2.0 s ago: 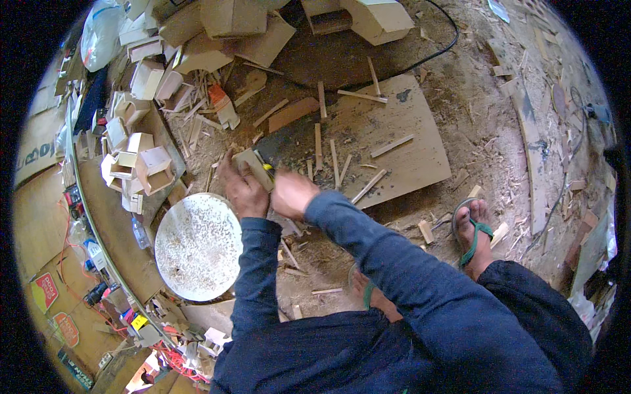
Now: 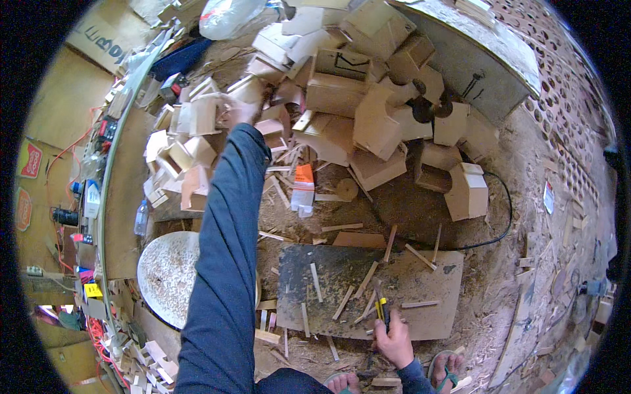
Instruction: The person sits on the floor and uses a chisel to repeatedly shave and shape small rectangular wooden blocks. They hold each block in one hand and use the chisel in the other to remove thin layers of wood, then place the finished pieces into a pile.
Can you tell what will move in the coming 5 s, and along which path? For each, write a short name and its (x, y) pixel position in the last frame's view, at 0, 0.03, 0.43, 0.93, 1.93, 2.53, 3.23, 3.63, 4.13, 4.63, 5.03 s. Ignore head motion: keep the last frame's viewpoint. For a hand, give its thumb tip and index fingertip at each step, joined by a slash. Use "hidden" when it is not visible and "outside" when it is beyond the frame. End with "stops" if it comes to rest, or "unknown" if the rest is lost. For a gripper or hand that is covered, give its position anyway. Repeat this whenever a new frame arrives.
yellow and black utility knife: (383, 310) (383, 311) (395, 302) (370, 296) (350, 289) (301, 259) (304, 261) (314, 288) (310, 311) (356, 291) (367, 291)
small wooden box: (245, 95) (245, 94) (200, 128) (285, 269) (287, 265) (284, 264) (284, 263) (288, 264) (287, 263) (268, 259) (156, 137)
left hand: (270, 100)/(226, 96) (269, 97)/(227, 94) (220, 136)/(173, 118) (291, 262)/(268, 236) (284, 246)/(287, 242) (281, 245)/(282, 241) (282, 243)/(279, 245) (282, 242)/(281, 242) (278, 241)/(276, 242) (249, 246)/(244, 244) (135, 135)/(133, 136)
right hand: (377, 320)/(387, 310) (378, 322)/(387, 315) (386, 316)/(392, 313) (369, 310)/(373, 309) (348, 306)/(353, 300) (303, 290)/(306, 286) (305, 289)/(312, 292) (320, 310)/(326, 307) (318, 332)/(323, 322) (353, 308)/(362, 302) (364, 307)/(372, 297)

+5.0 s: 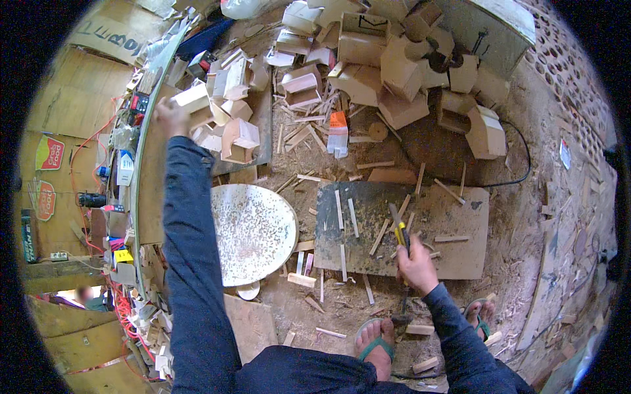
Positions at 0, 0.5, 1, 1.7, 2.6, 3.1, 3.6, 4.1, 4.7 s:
yellow and black utility knife: (400, 232) (403, 245) (383, 243) (340, 219) (344, 246) (336, 263) (373, 220) (385, 231) (400, 267)
small wooden box: (302, 87) (305, 80) (312, 222) (320, 220) (322, 222) (319, 222) (294, 205) (203, 119) (200, 121)
left hand: (174, 97)/(171, 99) (311, 92)/(275, 82) (304, 243)/(304, 195) (318, 239)/(313, 194) (321, 241)/(320, 192) (320, 239)/(317, 193) (299, 226)/(283, 179) (243, 126)/(209, 115) (223, 135)/(216, 121)
right hand: (398, 247)/(405, 240) (400, 257)/(408, 255) (381, 257)/(387, 254) (339, 244)/(346, 236) (346, 273)/(352, 264) (342, 280)/(348, 275) (371, 234)/(380, 234) (393, 248)/(398, 234) (426, 263)/(421, 255)

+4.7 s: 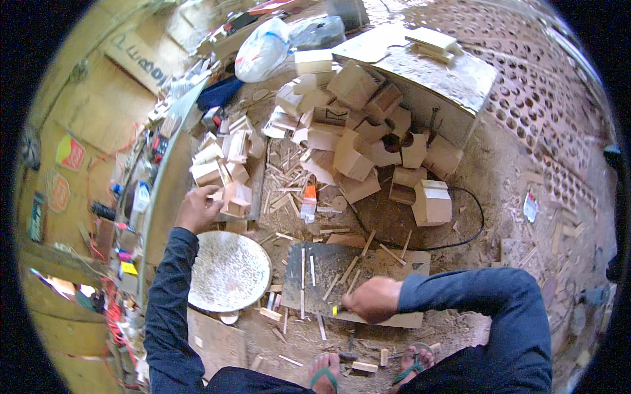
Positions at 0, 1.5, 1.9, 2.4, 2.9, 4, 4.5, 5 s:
yellow and black utility knife: (337, 309) (331, 277) (302, 275) (298, 264) (305, 274) (301, 291) (336, 275) (357, 285)
small wooden box: hidden (290, 265) (285, 261) (286, 260) (287, 261) (285, 260) (203, 200) (189, 152)
left hand: (221, 200)/(217, 188) (285, 259)/(276, 256) (283, 254)/(274, 253) (284, 253)/(275, 252) (283, 252)/(275, 251) (283, 250)/(275, 250) (196, 195)/(196, 197) (225, 128)/(212, 128)
right hand: (359, 309)/(357, 302) (327, 290)/(336, 291) (299, 290)/(307, 288) (293, 285)/(302, 279) (302, 293)/(311, 287) (300, 305)/(307, 306) (333, 286)/(341, 282) (352, 293)/(362, 290)

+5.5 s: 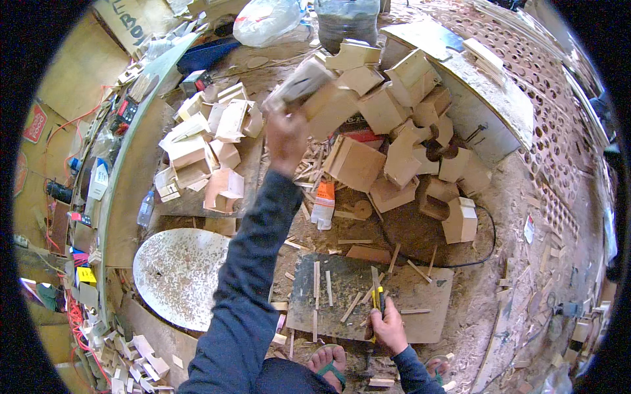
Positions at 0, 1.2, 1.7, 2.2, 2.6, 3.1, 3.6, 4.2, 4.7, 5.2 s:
yellow and black utility knife: (379, 297) (325, 289) (307, 262) (313, 272) (309, 306) (351, 280) (354, 282) (364, 282) (339, 280) (311, 277)
small wooden box: (300, 86) (293, 266) (285, 260) (285, 264) (286, 264) (200, 232) (168, 112) (193, 107) stops
small wooden box: (330, 108) (320, 204) (320, 204) (320, 204) (320, 204) (320, 204) (320, 204) (326, 209) (283, 275) (296, 272)
left hand: (301, 110)/(289, 100) (300, 259)/(274, 256) (295, 254)/(273, 259) (294, 254)/(275, 257) (296, 253)/(275, 256) (195, 227)/(192, 238) (161, 101)/(153, 101) (326, 206)/(305, 168) (262, 267)/(248, 246) (293, 261)/(276, 246)
right hand: (373, 310)/(379, 300) (324, 303)/(328, 302) (295, 287)/(309, 277) (311, 293)/(319, 286) (310, 326)/(317, 317) (348, 292)/(350, 290) (349, 296)/(354, 291) (360, 295)/(365, 288) (339, 294)/(342, 289) (308, 298)/(314, 291)

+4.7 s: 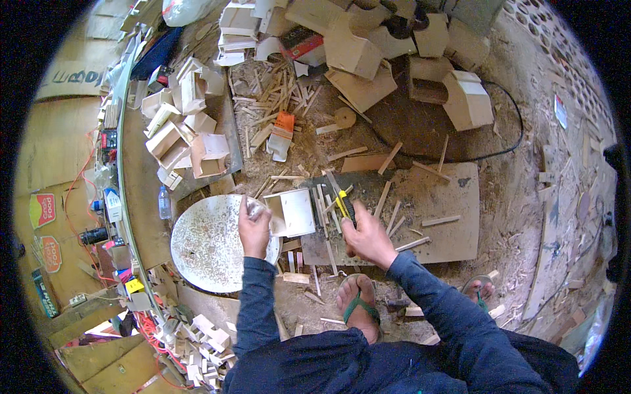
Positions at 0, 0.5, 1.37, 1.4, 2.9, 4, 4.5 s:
yellow and black utility knife: (344, 202) (314, 207) (311, 206) (313, 219) (373, 205) (384, 224) (391, 220)
small wooden box: (289, 213) (294, 205) (292, 205) (292, 205) (129, 129) (140, 120) (140, 120)
small wooden box: (238, 20) (238, 20) (238, 20) (238, 20) (238, 20) (225, 6) (269, 176)
left hand: (267, 211)/(250, 196) (290, 196)/(271, 186) (290, 195)/(272, 187) (290, 195)/(272, 187) (142, 130)/(114, 134) (232, 12)/(203, 15) (287, 182)/(253, 160)
right hand: (346, 218)/(351, 211) (316, 230)/(324, 220) (302, 234)/(316, 221) (308, 243)/(321, 229) (375, 220)/(376, 215) (378, 238)/(388, 231) (382, 236)/(390, 226)

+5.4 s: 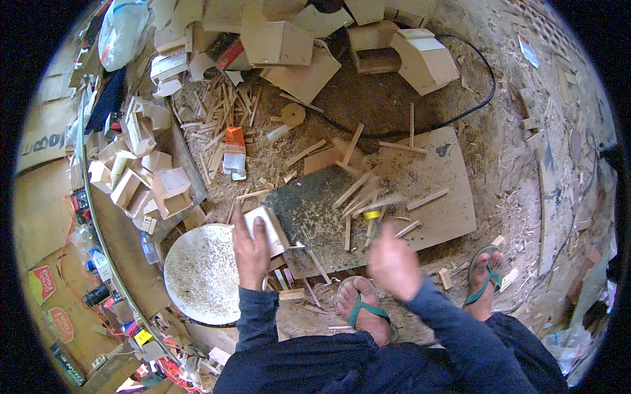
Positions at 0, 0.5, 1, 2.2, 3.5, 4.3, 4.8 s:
yellow and black utility knife: (373, 215) (301, 226) (308, 241) (300, 232) (373, 212) (372, 208) (326, 224)
small wooden box: (266, 231) (277, 222) (278, 222) (275, 223) (106, 165) stops
small wooden box: (169, 65) (169, 65) (169, 65) (169, 65) (169, 65) (256, 208) (254, 210)
left hand: (258, 219)/(236, 202) (271, 209)/(249, 196) (271, 209)/(249, 196) (265, 208)/(247, 200) (125, 108)/(110, 110) (260, 244)/(257, 226) (255, 208)/(232, 202)
right hand: (365, 251)/(372, 237) (309, 245)/(317, 237) (316, 260)/(324, 250) (311, 252)/(317, 242) (373, 230)/(381, 214) (371, 225)/(378, 220) (332, 242)/(339, 224)

